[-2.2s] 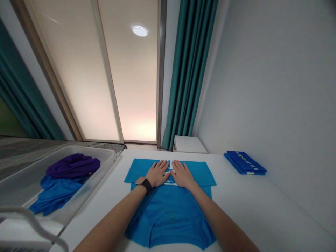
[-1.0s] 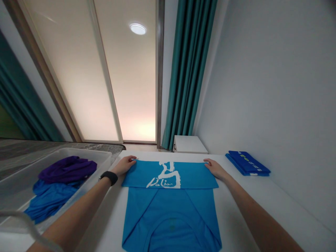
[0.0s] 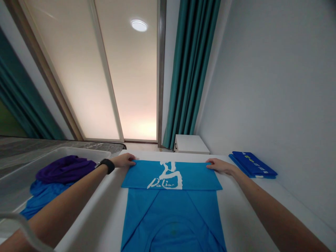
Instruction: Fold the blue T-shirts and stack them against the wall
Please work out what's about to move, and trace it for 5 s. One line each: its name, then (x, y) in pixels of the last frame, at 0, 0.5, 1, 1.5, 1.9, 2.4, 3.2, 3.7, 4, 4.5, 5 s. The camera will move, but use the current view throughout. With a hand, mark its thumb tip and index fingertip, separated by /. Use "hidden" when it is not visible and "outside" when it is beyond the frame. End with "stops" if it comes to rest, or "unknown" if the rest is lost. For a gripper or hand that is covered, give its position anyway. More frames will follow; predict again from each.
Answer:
light blue T-shirt with white print: (172, 202) (172, 197) (170, 184) (170, 179) (169, 193) (171, 195) (170, 196) (168, 198) (168, 198) (169, 200) (167, 201)
left hand: (136, 164)/(133, 164) (138, 161)/(134, 160) (141, 150)/(137, 149) (133, 150)/(130, 151) (120, 179)/(123, 180) (122, 203)/(124, 203) (123, 207)/(127, 201) (118, 207)/(120, 207) (125, 214)/(129, 206) (132, 211)/(133, 209) (127, 210)/(128, 212)
right hand: (207, 167)/(207, 167) (207, 166)/(211, 166) (206, 157)/(206, 156) (211, 155)/(212, 155) (223, 182)/(219, 183) (224, 208)/(219, 204) (209, 213)/(210, 201) (211, 214)/(210, 202) (221, 213)/(214, 205) (220, 211)/(214, 210) (212, 217)/(205, 219)

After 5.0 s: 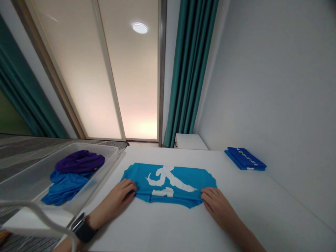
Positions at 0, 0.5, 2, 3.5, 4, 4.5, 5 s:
left hand: (135, 192)/(136, 195) (152, 186)/(158, 174) (137, 168)/(140, 164) (136, 165)/(139, 162) (160, 183)/(160, 170) (175, 202)/(183, 189) (204, 221)/(211, 204)
right hand: (206, 199)/(200, 201) (191, 185)/(185, 177) (175, 181)/(178, 169) (180, 181)/(180, 170) (177, 183)/(180, 172) (189, 177)/(187, 170) (213, 172)/(212, 168)

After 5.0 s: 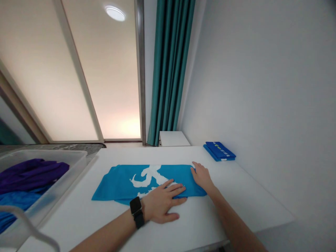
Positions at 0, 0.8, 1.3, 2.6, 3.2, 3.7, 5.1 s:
light blue T-shirt with white print: (151, 181) (151, 181) (151, 181) (151, 181) (153, 183) (152, 177) (150, 168)
left hand: (181, 220)/(189, 200) (160, 181)/(165, 170) (134, 182)/(136, 168) (127, 181)/(132, 171) (125, 170)/(128, 168) (119, 168)/(120, 168) (135, 166)/(138, 158)
right hand: (192, 168)/(192, 163) (178, 171)/(174, 164) (167, 178)/(169, 167) (180, 174)/(179, 166) (184, 166)/(182, 166) (183, 163)/(183, 162) (169, 163)/(167, 156)

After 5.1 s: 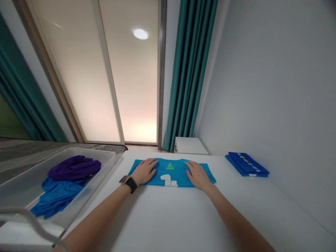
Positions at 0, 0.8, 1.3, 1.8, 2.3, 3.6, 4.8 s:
light blue T-shirt with white print: (171, 174) (171, 189) (171, 189) (171, 189) (171, 189) (170, 188) (166, 188)
left hand: (156, 170)/(158, 162) (152, 183)/(153, 172) (129, 165)/(132, 164) (127, 183)/(130, 180) (122, 191)/(126, 190) (137, 188)/(139, 177) (134, 186)/(136, 175)
right hand: (188, 170)/(186, 163) (188, 184)/(189, 173) (190, 183)/(190, 173) (186, 182)/(183, 173) (141, 173)/(139, 171) (150, 168)/(152, 167) (188, 175)/(186, 170)

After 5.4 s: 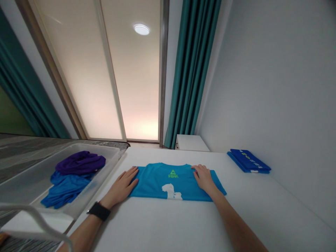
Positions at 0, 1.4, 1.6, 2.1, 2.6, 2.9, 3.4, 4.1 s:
left hand: (137, 179)/(139, 170) (154, 189)/(156, 173) (163, 185)/(164, 173) (204, 183)/(209, 183) (207, 182)/(204, 183) (205, 183)/(205, 181) (156, 161)/(159, 161) (144, 165)/(144, 162)
right hand: (195, 172)/(191, 169) (193, 176)/(185, 171) (199, 174)/(190, 172) (216, 188)/(212, 183) (218, 194)/(212, 190) (218, 194)/(212, 193) (200, 172)/(195, 167) (190, 170)/(187, 165)

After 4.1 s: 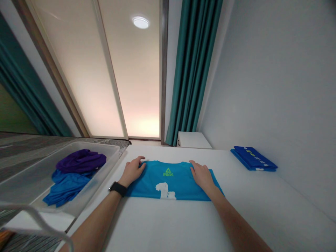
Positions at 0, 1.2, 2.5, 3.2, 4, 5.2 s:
left hand: (144, 163)/(145, 160) (139, 173)/(138, 174) (141, 168)/(143, 167) (143, 166)/(143, 167) (143, 166)/(144, 167) (142, 163)/(145, 165)
right hand: (192, 168)/(188, 162) (199, 179)/(196, 179) (195, 171)/(196, 171) (191, 168)/(189, 170) (189, 168)/(189, 167) (195, 165)/(194, 169)

